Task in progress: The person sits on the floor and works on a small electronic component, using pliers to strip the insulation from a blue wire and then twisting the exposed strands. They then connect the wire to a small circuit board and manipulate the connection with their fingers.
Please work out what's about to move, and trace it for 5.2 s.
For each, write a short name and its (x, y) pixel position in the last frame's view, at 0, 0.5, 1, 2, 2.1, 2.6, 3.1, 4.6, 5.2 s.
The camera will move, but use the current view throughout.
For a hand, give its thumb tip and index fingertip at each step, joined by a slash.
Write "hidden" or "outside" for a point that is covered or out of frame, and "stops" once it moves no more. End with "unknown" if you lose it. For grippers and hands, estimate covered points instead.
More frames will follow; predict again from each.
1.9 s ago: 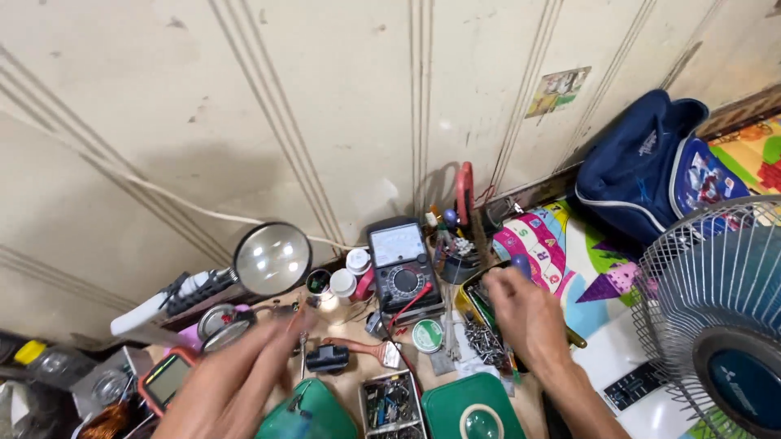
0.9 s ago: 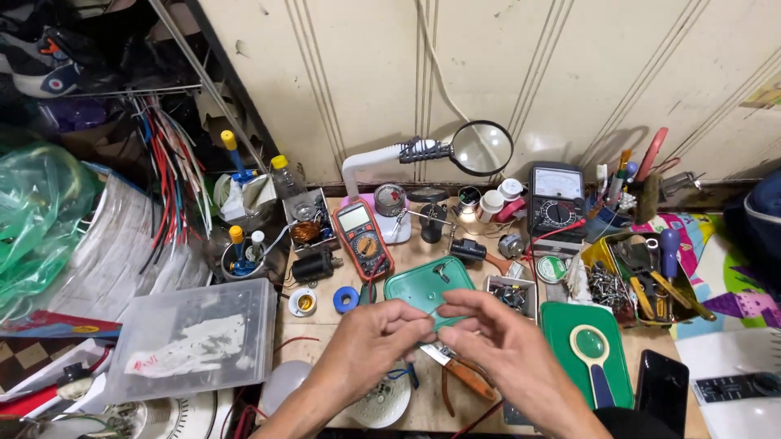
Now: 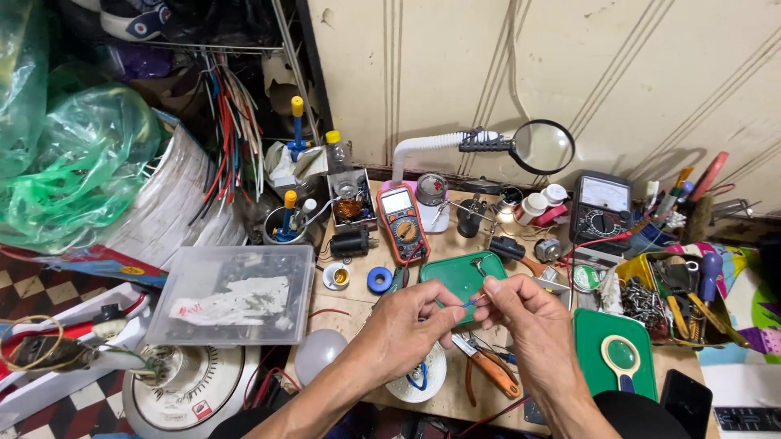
blue wire: (420, 368) (421, 358) (444, 349) (422, 339) (424, 330) (428, 336) (424, 335) (446, 325) (439, 323)
orange-handled cutting pliers: (478, 371) (478, 371) (478, 371) (478, 371) (478, 371) (480, 352) (478, 358) (493, 315) (479, 312)
orange-handled knife: (487, 363) (487, 363) (487, 363) (487, 363) (473, 359) (460, 382) stops
left hand: (461, 311)/(462, 321) (466, 306)/(470, 319) (474, 304)/(474, 315) (432, 315)/(442, 311) (436, 314)/(445, 304) (446, 301)/(446, 304) (437, 291)/(440, 291) (467, 299)/(467, 302) (457, 300)/(456, 301)
right hand: (490, 283)/(484, 298) (470, 301)/(457, 294) (479, 293)/(474, 298) (496, 379)/(496, 364) (498, 377)/(495, 368) (471, 370)/(498, 363) (471, 377)/(482, 371) (478, 326)/(479, 305) (468, 324)/(474, 316)

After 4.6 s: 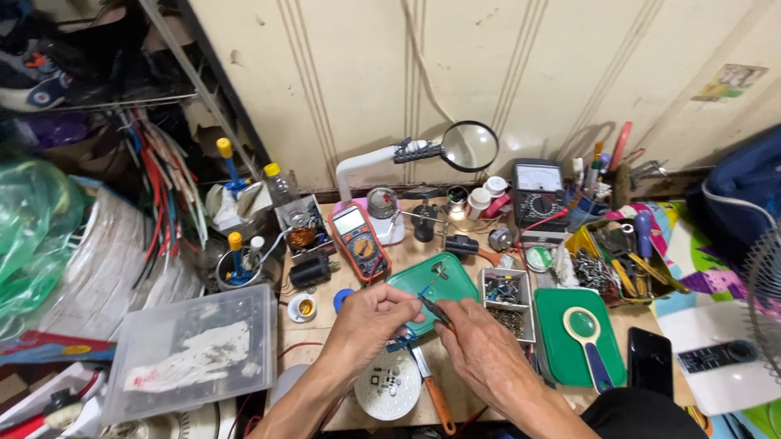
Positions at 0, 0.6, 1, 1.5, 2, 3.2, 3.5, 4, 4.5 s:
left hand: (419, 304)/(420, 307) (410, 307)/(411, 308) (408, 310)/(408, 308) (407, 312)/(407, 313) (407, 313)/(407, 314) (418, 305)/(416, 305) (426, 297)/(425, 309) (426, 297)/(428, 311) (422, 289)/(431, 308)
right hand: (437, 328)/(436, 306) (429, 327)/(435, 318) (426, 328)/(435, 322) (424, 331)/(443, 333) stops

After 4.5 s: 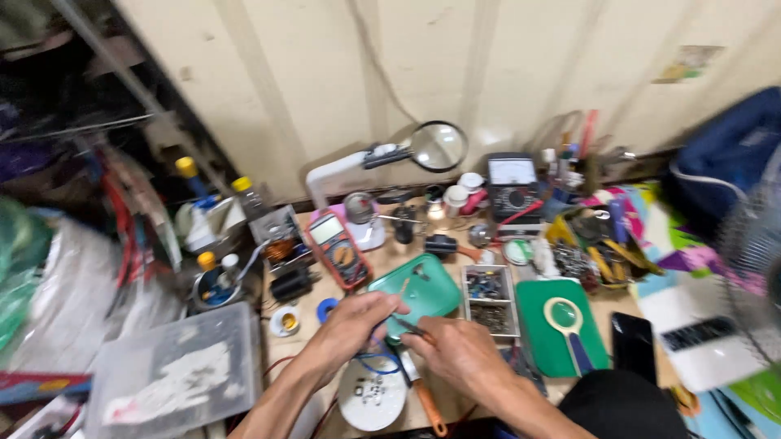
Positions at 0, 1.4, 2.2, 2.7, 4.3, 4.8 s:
orange-handled cutting pliers: (414, 329) (410, 333) (411, 333) (411, 332) (496, 307) (653, 268)
right hand: (405, 340)/(419, 338) (396, 341)/(396, 345) (397, 343)/(408, 357) (398, 343)/(415, 355) (473, 313)/(469, 311) (640, 272)/(641, 287)

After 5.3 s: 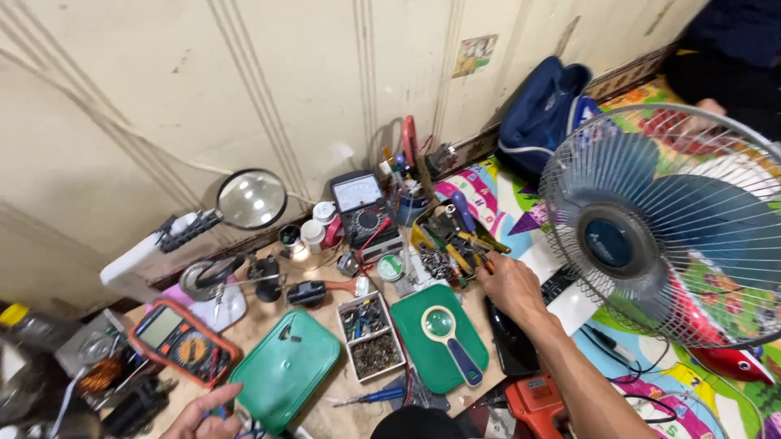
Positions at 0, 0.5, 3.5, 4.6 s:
blue wire: (248, 427) outside outside outside
orange-handled cutting pliers: (483, 260) (480, 269) (334, 425) (302, 417)
left hand: (216, 421)/(231, 388) (228, 430)/(233, 397) (241, 438)/(250, 430) outside
right hand: (481, 269)/(493, 282) (476, 278)/(477, 287) outside outside

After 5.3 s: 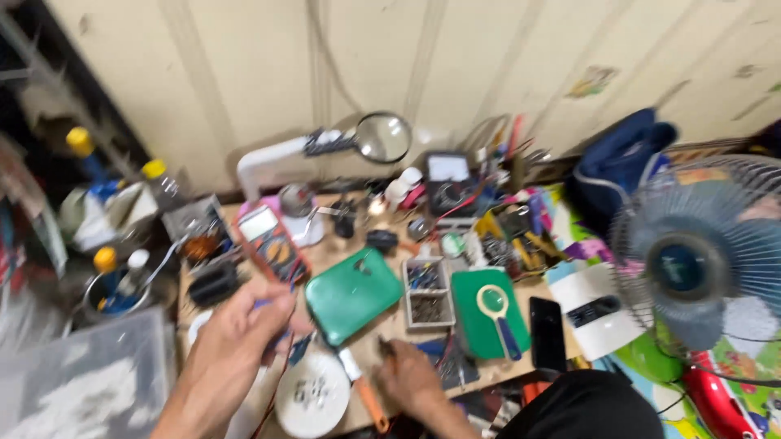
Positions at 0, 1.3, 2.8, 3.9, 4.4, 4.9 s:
blue wire: (271, 320) (306, 309) (250, 319) (252, 316) (251, 320) (256, 321)
yellow-handled wire stripper: (539, 245) (542, 218) (330, 295) (328, 297) (327, 300) (334, 301)
left hand: (289, 300)/(300, 301) (312, 299)/(314, 302) (282, 295)/(290, 298) (280, 293)/(288, 298) (279, 295)/(289, 301) (290, 309)/(295, 304)
right hand: (381, 363)/(390, 346) (555, 236)/(556, 238) (329, 316)/(327, 274) (327, 319)/(327, 279) (326, 319)/(328, 278) (322, 308)/(330, 277)

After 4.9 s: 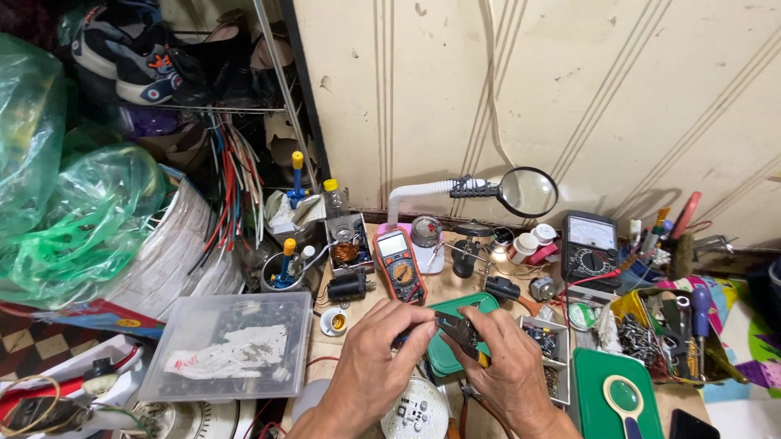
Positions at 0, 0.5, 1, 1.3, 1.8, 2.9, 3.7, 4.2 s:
blue wire: (395, 328) (399, 330) (404, 332) (399, 326) (398, 320) (405, 376) (439, 356) (419, 358)
yellow-handled wire stripper: (461, 333) (478, 346) (464, 329) (457, 326) (458, 327) (479, 339) (508, 314) (507, 318)
left hand: (432, 328)/(434, 324) (446, 347)/(447, 341) (439, 326)/(434, 313) (432, 316)/(429, 314) (435, 318)/(436, 317) (426, 336)/(437, 337) (455, 344)/(453, 348) (431, 318)/(432, 328)
right hand: (448, 336)/(463, 310) (467, 339)/(476, 320) (460, 332)/(468, 315) (459, 334)/(465, 313) (452, 337)/(465, 311) (472, 354)/(473, 345) (471, 336)/(475, 318) (486, 331)/(479, 322)

